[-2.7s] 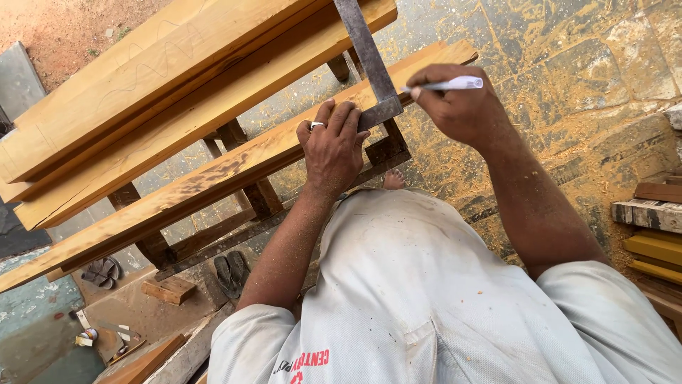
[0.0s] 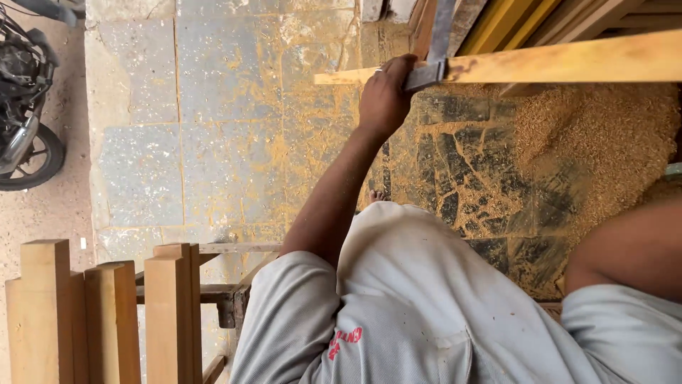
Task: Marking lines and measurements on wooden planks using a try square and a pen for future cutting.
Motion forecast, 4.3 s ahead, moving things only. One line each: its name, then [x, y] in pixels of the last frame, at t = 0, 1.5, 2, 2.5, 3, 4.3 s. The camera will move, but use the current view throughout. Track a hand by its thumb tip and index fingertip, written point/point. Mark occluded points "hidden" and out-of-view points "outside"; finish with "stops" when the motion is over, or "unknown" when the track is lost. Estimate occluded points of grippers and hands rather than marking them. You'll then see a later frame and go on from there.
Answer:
metal try square: [438, 53] [294, 147] [253, 180] [199, 182] [187, 173] [191, 171]
white ballpoint pen: hidden [440, 60] [308, 70] [258, 112] [236, 139] [220, 147]
yellow wooden plank with dark speckles: [522, 64] [512, 31] stops
left hand: [418, 79]/[416, 65] [318, 165]/[303, 167] [301, 211]/[281, 205] [234, 214]/[215, 211] [223, 210]/[204, 203] [225, 210]/[205, 203]
right hand: [677, 183]/outside [427, 61]/[434, 45] [304, 90]/[295, 72] [250, 124]/[239, 112] [221, 150]/[210, 140] [217, 167]/[215, 163]

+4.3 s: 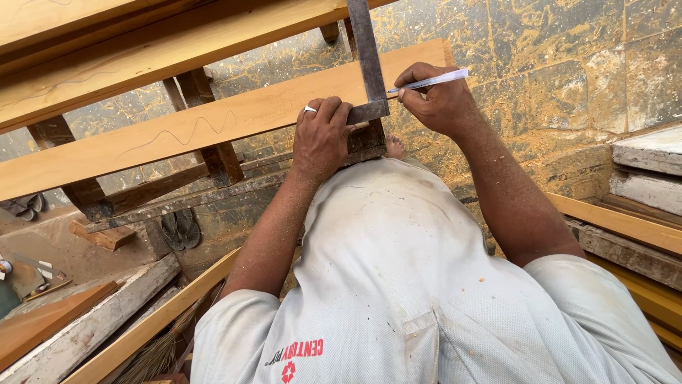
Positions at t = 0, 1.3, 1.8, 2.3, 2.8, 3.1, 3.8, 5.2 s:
metal try square: [370, 66] [371, 64] [373, 62] [372, 55] [390, 52] [395, 50] [396, 51] [406, 43]
white ballpoint pen: [429, 81] [437, 69] [416, 68] [427, 81] [456, 45] [450, 39] [450, 85] [468, 76]
left hand: [351, 131]/[347, 107] [352, 126]/[348, 104] [350, 124]/[348, 102] [355, 125]/[349, 102] [371, 118]/[366, 95] [372, 116]/[368, 92] [373, 116]/[367, 91] [384, 113]/[378, 88]
right hand: [403, 93]/[402, 87] [406, 73]/[407, 67] [396, 68]/[393, 62] [403, 81]/[400, 78] [429, 44]/[424, 39] [426, 37]/[422, 32] [427, 83]/[425, 81] [443, 76]/[444, 77]

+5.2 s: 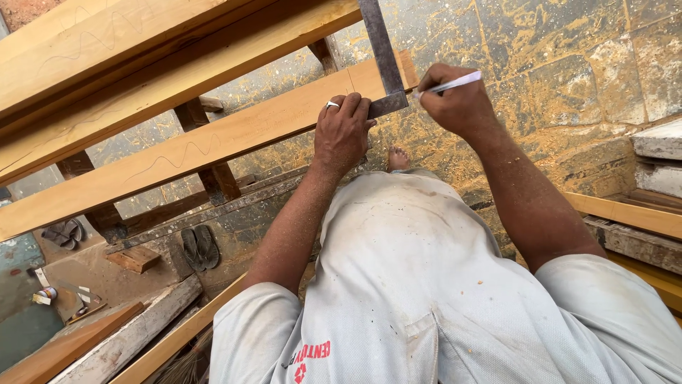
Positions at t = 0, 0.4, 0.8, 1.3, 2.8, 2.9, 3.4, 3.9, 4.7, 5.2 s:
metal try square: [386, 60] [261, 100] [204, 157] [200, 168] [188, 143] [188, 143] [191, 141] [193, 157] [188, 145] [191, 147]
white ballpoint pen: [447, 85] [348, 102] [347, 100] [259, 193] [180, 161] [180, 162] [177, 165] [175, 167] [176, 154] [161, 172]
light wooden plank with a wavy pen mark: [205, 145] [192, 155] [231, 156] [247, 171] [253, 162] stops
left hand: [372, 125]/[364, 103] [293, 165]/[293, 141] [260, 199]/[254, 184] [255, 185]/[256, 177] [244, 181]/[246, 185] [244, 180]/[246, 185] [246, 179]/[248, 180] [239, 185]/[238, 181] [240, 180]/[241, 179] [246, 182]/[246, 182]
right hand: [423, 87]/[424, 88] [336, 127]/[332, 82] [356, 132]/[336, 96] [262, 205]/[243, 190] [190, 181]/[195, 175] [190, 183]/[195, 176] [187, 184]/[191, 177] [182, 185]/[184, 177] [188, 174]/[194, 169] [172, 191]/[174, 186]

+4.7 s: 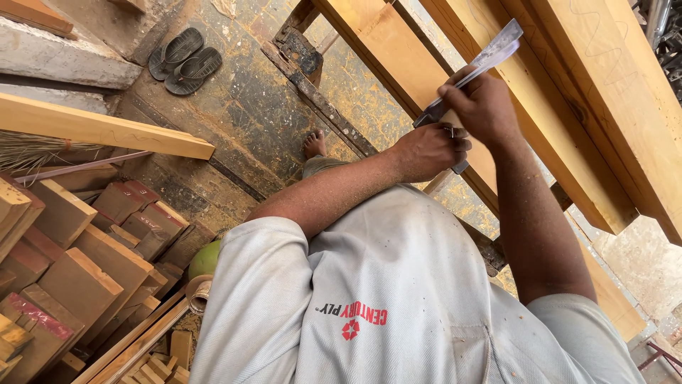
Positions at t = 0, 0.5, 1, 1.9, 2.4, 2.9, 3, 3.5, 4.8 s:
metal try square: [474, 70] [466, 70] [436, 59] [462, 53] [458, 47] [449, 46] [450, 45] [438, 56] [494, 90]
white ballpoint pen: [480, 70] [488, 82] [484, 70] [450, 65] [465, 62] [460, 58] [457, 57] [491, 91] [549, 207]
light wooden plank with a wavy pen mark: [480, 160] [480, 160] [480, 160] [480, 160] [480, 160] [480, 160] [480, 160] [480, 160] [528, 191]
left hand: [454, 153]/[451, 150] [446, 155]/[444, 154] [433, 138]/[439, 133] [441, 143]/[441, 140] [440, 144]/[439, 140] [432, 138]/[437, 132] [432, 136]/[436, 133] [431, 129]/[432, 129] [489, 162]/[487, 156]
right hand: [446, 86]/[450, 91] [445, 90]/[452, 90] [443, 74]/[452, 77] [427, 73]/[431, 77] [428, 74]/[437, 73] [427, 66]/[431, 68] [425, 68]/[429, 68] [458, 72]/[459, 69] [516, 217]/[542, 198]

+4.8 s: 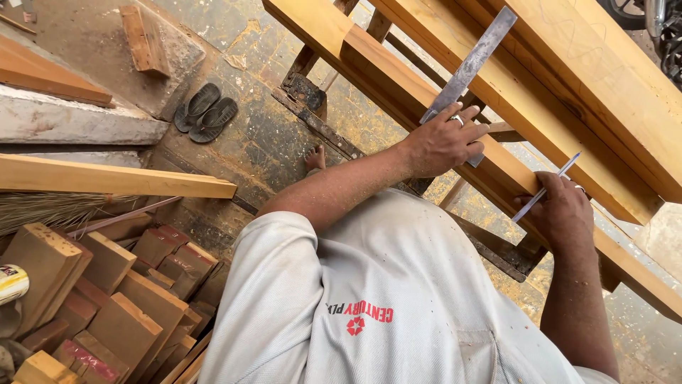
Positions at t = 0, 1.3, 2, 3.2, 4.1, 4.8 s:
metal try square: [460, 79] [464, 55] [416, 48] [427, 51] [554, 176] [551, 200]
white ballpoint pen: [546, 188] [444, 96] [464, 53] [524, 89] [543, 204] [560, 289]
light wooden plank with a wavy pen mark: [509, 169] [473, 146] [473, 146] [473, 146] [465, 117] [438, 119]
left hand: [469, 148]/[467, 143] [459, 140]/[472, 131] [425, 115]/[436, 103] [442, 121]/[451, 112] [501, 209]/[518, 184] [495, 220]/[514, 207]
right hand: [514, 202]/[538, 180] [428, 86]/[437, 89] [431, 57]/[444, 60] [495, 88]/[501, 84] [533, 185]/[531, 179] [559, 276]/[560, 277]

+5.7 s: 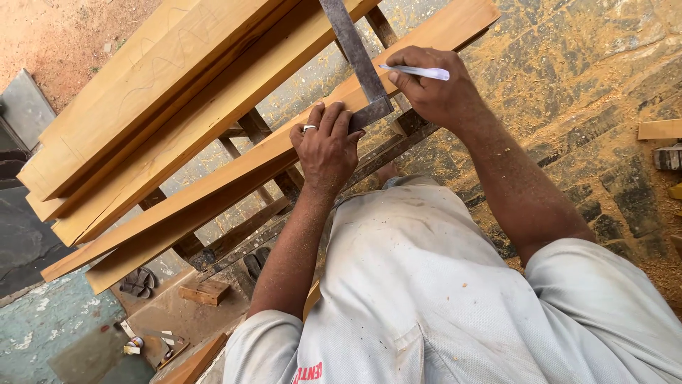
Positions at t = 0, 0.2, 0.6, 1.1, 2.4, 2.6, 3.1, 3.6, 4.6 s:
metal try square: [360, 64] [361, 66] [363, 62] [400, 52] [395, 45] [406, 87] [286, 13] [211, 67] [211, 67]
white ballpoint pen: [417, 71] [411, 82] [428, 95] [462, 52] [470, 79] [468, 81] outside [327, 118] [471, 211]
light wooden plank with a wavy pen mark: [250, 163] [250, 163] [250, 163] [250, 163] [250, 163] [250, 163] [265, 155] [283, 142] [297, 159]
left hand: [358, 135]/[346, 113] [357, 136]/[345, 114] [358, 138]/[347, 115] [388, 125]/[378, 100] [386, 122]/[374, 97] [391, 142]/[376, 118] [288, 183]/[278, 171] [260, 195]/[255, 189] [154, 131]/[189, 103]
right hand: [390, 74]/[393, 66] [386, 85]/[388, 77] [403, 105]/[402, 99] [430, 54]/[431, 53] [437, 90]/[435, 86] [424, 103]/[450, 51] [371, 21]/outside [316, 156]/[315, 119] [447, 216]/[457, 200]

